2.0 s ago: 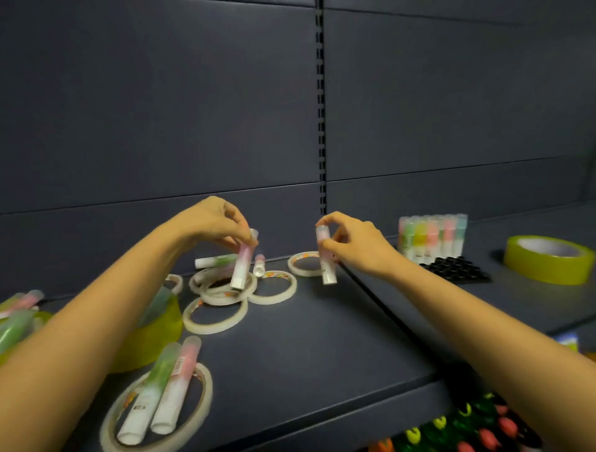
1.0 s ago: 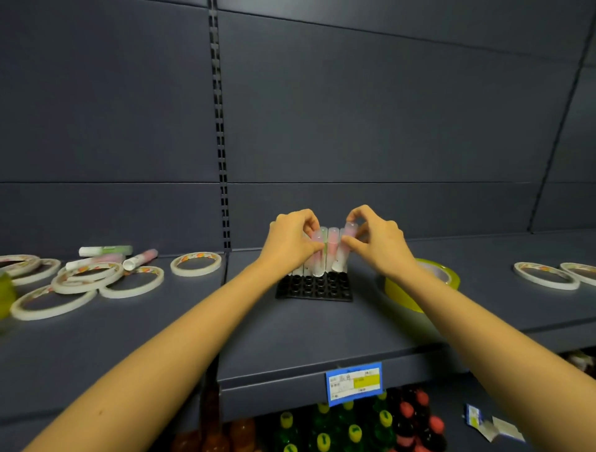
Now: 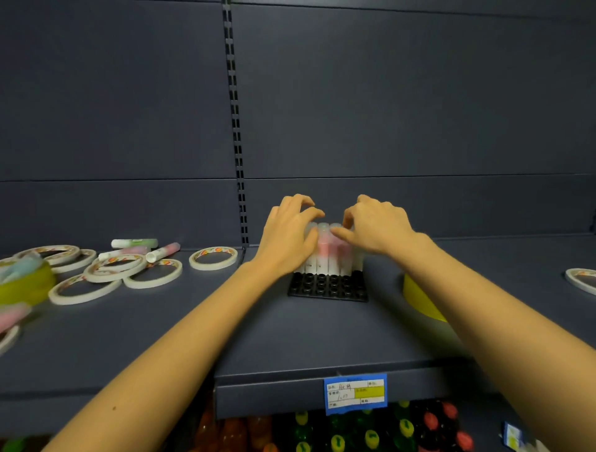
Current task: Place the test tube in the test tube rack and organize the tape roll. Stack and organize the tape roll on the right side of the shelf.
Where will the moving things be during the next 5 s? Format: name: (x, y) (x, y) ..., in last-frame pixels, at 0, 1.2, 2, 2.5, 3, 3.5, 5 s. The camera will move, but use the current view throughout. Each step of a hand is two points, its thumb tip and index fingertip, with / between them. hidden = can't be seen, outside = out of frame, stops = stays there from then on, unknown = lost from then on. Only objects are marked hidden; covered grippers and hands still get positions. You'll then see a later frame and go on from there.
thin white tape roll: (116, 267) (112, 267) (121, 246) (280, 254) (518, 287) outside outside
thin white tape roll: (213, 258) (209, 249) (222, 253) (375, 271) outside outside outside
left hand: (315, 223)/(322, 209) (73, 239)/(71, 245) (96, 229)/(69, 236) (257, 238)/(229, 255) (503, 271)/(466, 280) outside/(568, 262) (489, 307)/(463, 315)
right hand: (330, 221)/(344, 220) (221, 244)/(236, 230) (237, 239)/(254, 233) (405, 257)/(418, 249) outside outside (555, 282)/(527, 270)

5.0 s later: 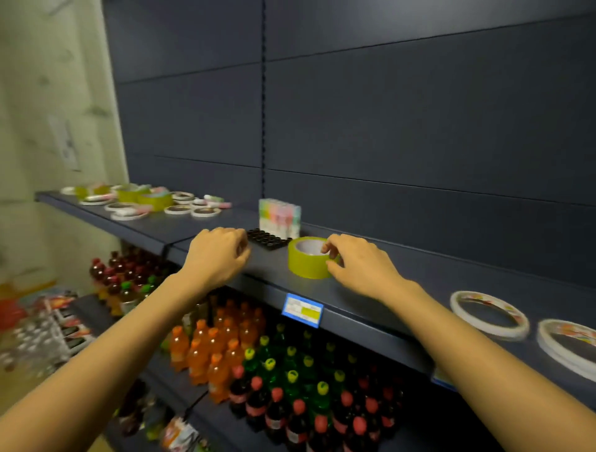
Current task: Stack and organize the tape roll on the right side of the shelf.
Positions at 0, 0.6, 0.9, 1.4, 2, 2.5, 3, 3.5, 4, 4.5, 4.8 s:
green-capped tube: (125, 212) (125, 212) (125, 212) (125, 212) (125, 212) (143, 201) (189, 196) (233, 203) (244, 209) (253, 214) (254, 212)
pink-capped tube: (133, 212) (133, 212) (133, 212) (133, 212) (134, 206) (155, 192) (196, 196) (252, 210) (246, 211) stops
left hand: (249, 239)/(241, 241) (106, 231)/(102, 233) (85, 223)/(84, 224) (89, 213)/(88, 214) (111, 198)/(114, 197) (146, 201)/(140, 199) (190, 195)/(192, 188) (235, 200)/(237, 191) (244, 202)/(247, 198) (254, 207)/(256, 200) (242, 205)/(252, 190)
right hand: (328, 253)/(321, 242) (187, 233)/(188, 229) (162, 226)/(163, 224) (138, 203)/(139, 210) (140, 195)/(145, 200) (169, 181)/(176, 187) (221, 192)/(226, 194) (280, 208)/(289, 203) (275, 193)/(289, 205) (261, 182)/(272, 189) (246, 181)/(253, 186)

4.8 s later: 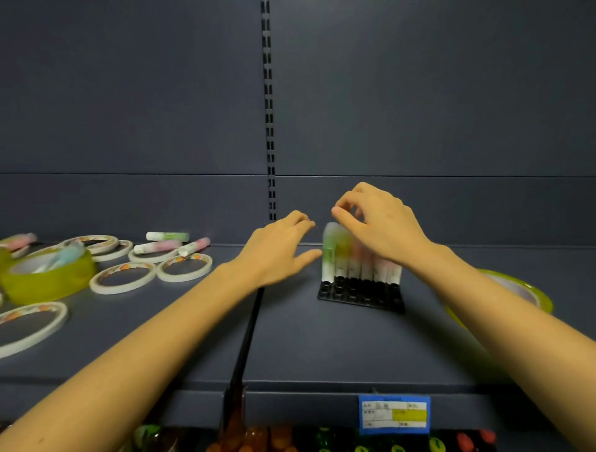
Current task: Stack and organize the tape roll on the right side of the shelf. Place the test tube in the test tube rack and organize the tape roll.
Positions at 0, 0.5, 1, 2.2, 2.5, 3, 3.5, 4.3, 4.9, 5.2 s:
thin white tape roll: (123, 278) (123, 278) (123, 278) (196, 261) (335, 287) outside outside outside stops
thin white tape roll: (184, 267) (184, 267) (180, 270) (315, 288) (501, 336) outside outside outside outside hidden
left hand: (323, 246)/(316, 216) (112, 244)/(107, 250) (76, 257)/(76, 262) (186, 242)/(182, 243) (317, 262)/(306, 264) outside/(595, 304) outside outside (517, 310)/(479, 314) (406, 383)/(359, 392)
right hand: (333, 204)/(333, 209) (207, 242)/(214, 241) (195, 262)/(207, 263) (339, 275)/(346, 276) (539, 322)/(542, 323) outside outside outside (593, 291)/(561, 282) (477, 318)/(446, 307)

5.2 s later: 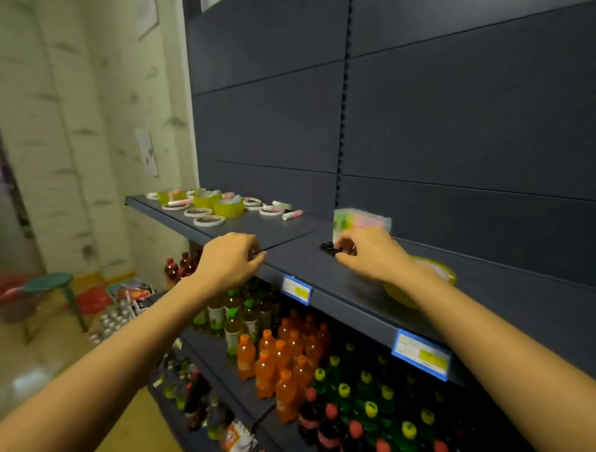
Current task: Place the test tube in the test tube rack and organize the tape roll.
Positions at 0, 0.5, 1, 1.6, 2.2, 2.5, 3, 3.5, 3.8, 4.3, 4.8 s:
pink-capped tube: (292, 214) (292, 214) (292, 214) (296, 220) (293, 203) (296, 203) (324, 200) (344, 225) (345, 228) (342, 227) (339, 228)
pink-capped tube: (273, 209) (273, 209) (273, 209) (273, 209) (279, 200) (282, 196) (295, 196) (324, 221) (327, 223) (333, 226) (334, 226)
left hand: (268, 245)/(257, 245) (198, 226)/(196, 224) (222, 204)/(221, 205) (250, 198)/(250, 198) (277, 204)/(280, 204) (279, 192)/(281, 192) (299, 186)/(302, 185) (330, 213)/(331, 210) (334, 213)/(333, 207) (337, 215)/(341, 210) (320, 202)/(328, 202)
right hand: (337, 251)/(334, 246) (257, 229)/(259, 229) (275, 210)/(279, 211) (286, 210)/(301, 200) (287, 192)/(296, 188) (291, 192)/(300, 187) (322, 190)/(334, 182) (342, 215)/(353, 208) (343, 217)/(355, 211) (343, 217)/(354, 208) (334, 200)/(351, 208)

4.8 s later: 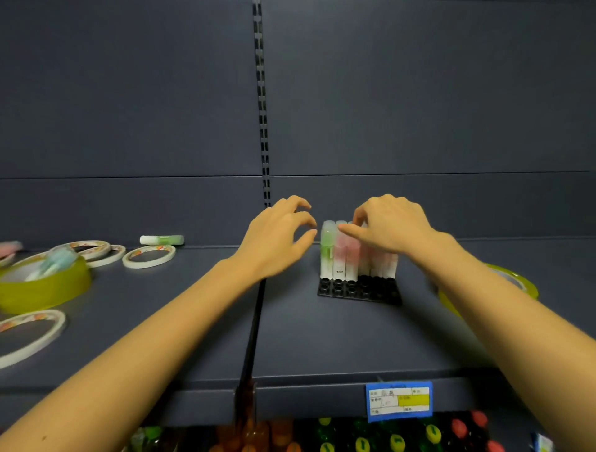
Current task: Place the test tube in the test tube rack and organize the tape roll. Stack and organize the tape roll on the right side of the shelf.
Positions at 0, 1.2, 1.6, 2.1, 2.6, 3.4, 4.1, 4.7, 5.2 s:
teal-capped tube: (52, 264) (56, 267) (70, 240) (178, 239) (351, 248) (391, 253) (382, 257) stops
light blue-capped tube: hidden (37, 268) (56, 260) (94, 226) (297, 246) (368, 254) stops
left hand: (315, 226)/(315, 221) outside (55, 264)/(46, 258) (105, 216)/(99, 209) (306, 241)/(299, 229) (380, 242)/(369, 224) (381, 231)/(371, 218) (380, 231)/(371, 223) (354, 230)/(357, 209)
right hand: (335, 217)/(351, 223) (29, 263)/(72, 258) (63, 214)/(75, 218) (174, 216)/(182, 217) (350, 224)/(360, 223) (391, 234)/(396, 225) (375, 238)/(384, 227) (376, 237)/(386, 227) (368, 217)/(380, 227)

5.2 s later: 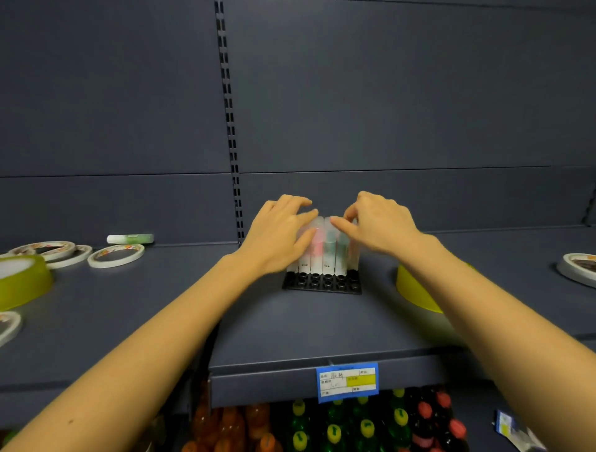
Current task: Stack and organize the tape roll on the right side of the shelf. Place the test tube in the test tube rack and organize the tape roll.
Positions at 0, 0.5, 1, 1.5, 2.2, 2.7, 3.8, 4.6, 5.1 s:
wide yellow tape roll: (23, 281) (23, 281) (23, 281) (37, 263) (271, 277) (547, 317) (518, 278) stops
thin white tape roll: outside outside outside outside (157, 271) (396, 299) outside outside hidden
left hand: (316, 224)/(320, 204) (98, 239)/(102, 238) outside outside (140, 253)/(110, 280) (358, 272)/(325, 299) (558, 217)/(537, 228) (518, 249)/(491, 248) (326, 392)/(287, 401)
right hand: (329, 212)/(342, 222) (171, 234)/(174, 231) (3, 251)/(61, 255) (43, 247)/(69, 261) (298, 256)/(307, 282) outside outside (584, 241)/(562, 233) (405, 332)/(376, 317)

